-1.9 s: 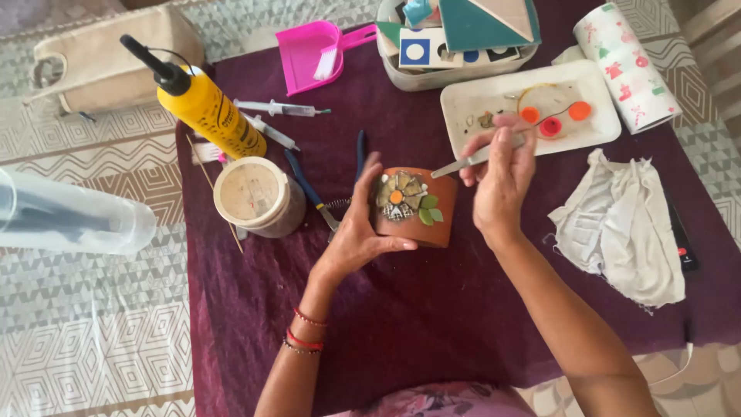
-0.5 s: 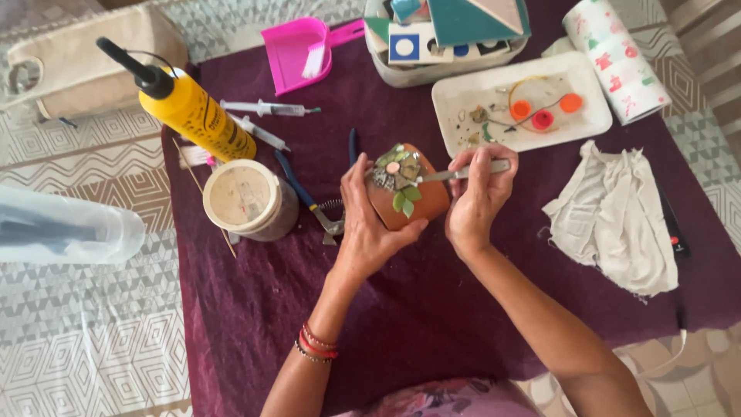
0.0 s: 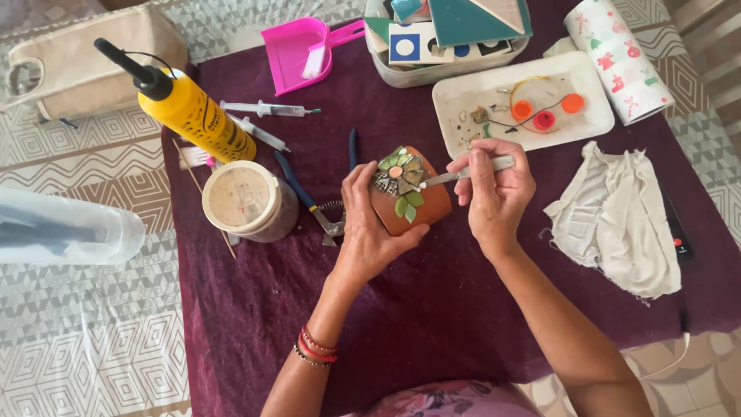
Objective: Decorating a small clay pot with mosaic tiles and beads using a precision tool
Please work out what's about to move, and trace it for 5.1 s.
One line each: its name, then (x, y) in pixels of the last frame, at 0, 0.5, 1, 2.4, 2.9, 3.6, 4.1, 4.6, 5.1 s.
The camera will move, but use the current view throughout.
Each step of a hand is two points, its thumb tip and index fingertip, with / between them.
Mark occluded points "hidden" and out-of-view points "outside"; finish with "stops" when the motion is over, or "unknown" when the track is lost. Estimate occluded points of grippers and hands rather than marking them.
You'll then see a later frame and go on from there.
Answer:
metal tweezers: (467, 173) (485, 172) (475, 175) (459, 203) (455, 206) (534, 139) (491, 180) (468, 220) (456, 215)
right hand: (477, 152)/(475, 148) (504, 149)/(506, 142) (491, 153)/(492, 150) (425, 199)/(427, 182) (429, 193)/(431, 189) (522, 126)/(526, 109) (513, 172)/(500, 175) (456, 217)/(463, 219) (448, 213)/(445, 219)

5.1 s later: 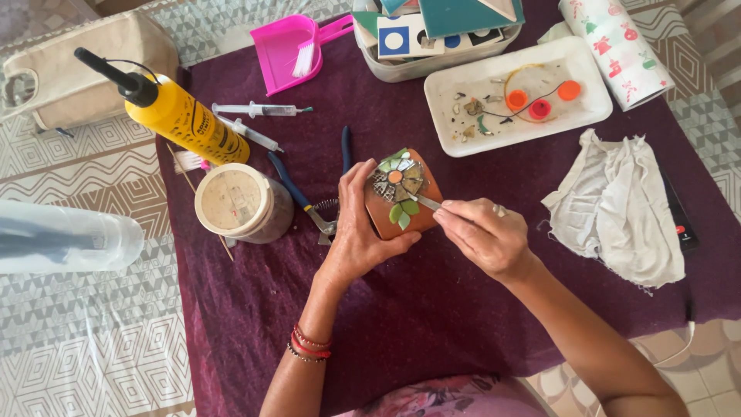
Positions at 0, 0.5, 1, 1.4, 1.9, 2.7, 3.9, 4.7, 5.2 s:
right hand: (439, 209)/(436, 216) (432, 213)/(431, 216) (428, 205)/(428, 210) (433, 206)/(432, 209) (434, 202)/(435, 202) (442, 206)/(439, 209) (438, 195)/(439, 195) (452, 205)/(452, 207) (448, 202)/(448, 208)

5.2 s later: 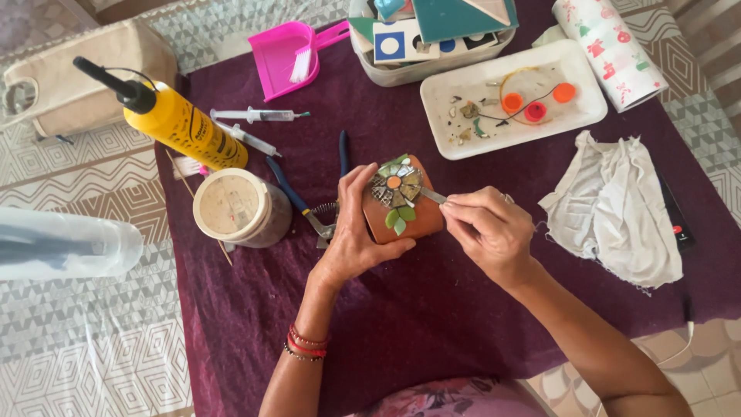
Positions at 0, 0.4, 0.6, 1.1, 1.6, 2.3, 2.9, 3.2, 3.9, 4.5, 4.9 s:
metal tweezers: (456, 205) (463, 205) (458, 206) (454, 210) (452, 208) (447, 211) (442, 216) (446, 215) (450, 210) (443, 211) (442, 213)
right hand: (444, 204)/(444, 210) (450, 198)/(452, 199) (445, 204)/(447, 206) (438, 208)/(440, 214) (439, 202)/(437, 204) (433, 208)/(433, 213) (432, 214)/(432, 218) (432, 212)/(432, 213) (434, 206)/(435, 203) (434, 213)/(436, 215) (429, 217)/(430, 220)

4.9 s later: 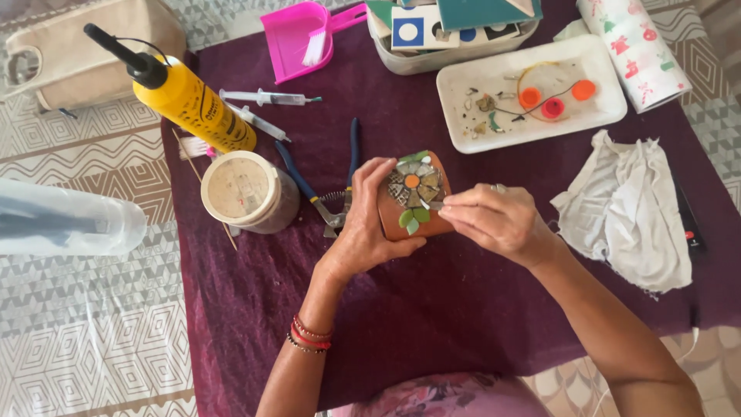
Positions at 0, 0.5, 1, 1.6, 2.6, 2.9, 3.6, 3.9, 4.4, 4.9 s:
small clay pot with flower mosaic: (416, 196) (414, 195) (413, 196) (414, 195) (411, 193) (409, 191) (456, 130) (474, 95) (481, 101) (472, 113)
metal tweezers: (456, 207) (454, 205) (450, 210) (460, 213) (429, 216) (424, 210) (562, 55) (559, 55) (547, 76) (563, 57)
left hand: (423, 246)/(393, 161) (423, 247)/(394, 162) (422, 247)/(391, 162) (424, 247)/(392, 161) (421, 244)/(388, 159) (423, 244)/(380, 151) (466, 178)/(424, 88) (484, 133)/(465, 46) (488, 143)/(469, 51) (480, 160)/(448, 77)
right hand: (443, 211)/(444, 214) (445, 206)/(441, 207) (437, 209)/(435, 209) (452, 214)/(457, 208) (405, 208)/(413, 184) (403, 188)/(408, 182) (532, 49)/(519, 49) (524, 72)/(535, 57) (501, 90)/(500, 62) (525, 66)/(530, 53)

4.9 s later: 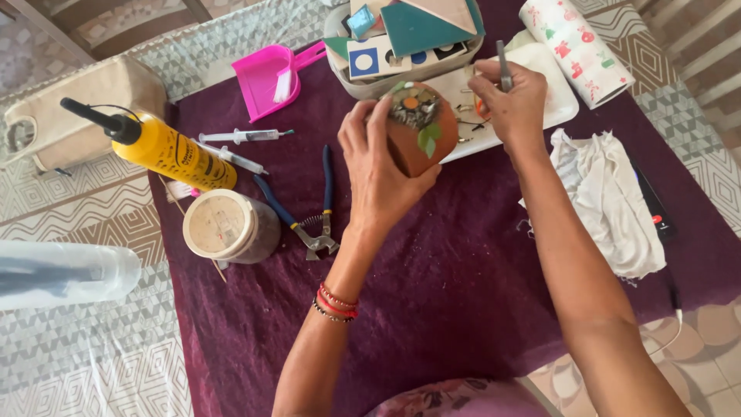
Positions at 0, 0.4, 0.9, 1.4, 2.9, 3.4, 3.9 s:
small clay pot with flower mosaic: (419, 129) (393, 178) (389, 216) stops
metal tweezers: (504, 66) (457, 140) (449, 168) (447, 176) (451, 206) (444, 201) (501, 173)
left hand: (436, 170)/(390, 100) (414, 220)/(358, 150) (399, 265)/(363, 175) (419, 247)/(357, 183) (419, 261)/(358, 182) stops
right hand: (471, 78)/(474, 66) (418, 165)/(410, 140) (440, 173)/(434, 164) (445, 182)/(447, 166) (413, 212)/(413, 199) (417, 202)/(417, 201) (474, 155)/(467, 129)

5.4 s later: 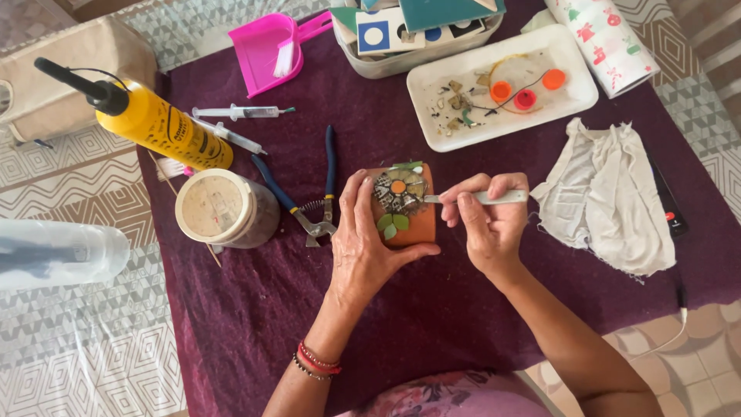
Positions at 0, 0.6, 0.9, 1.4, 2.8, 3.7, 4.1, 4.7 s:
metal tweezers: (475, 198) (465, 205) (464, 204) (461, 214) hidden hidden hidden hidden
right hand: (466, 194)/(487, 196) (452, 201)/(472, 209) (446, 201)/(467, 209) (450, 219)/(445, 212) (426, 201)/(406, 193) (472, 173)/(448, 161) (485, 100)/(471, 84) (469, 148)/(462, 138)

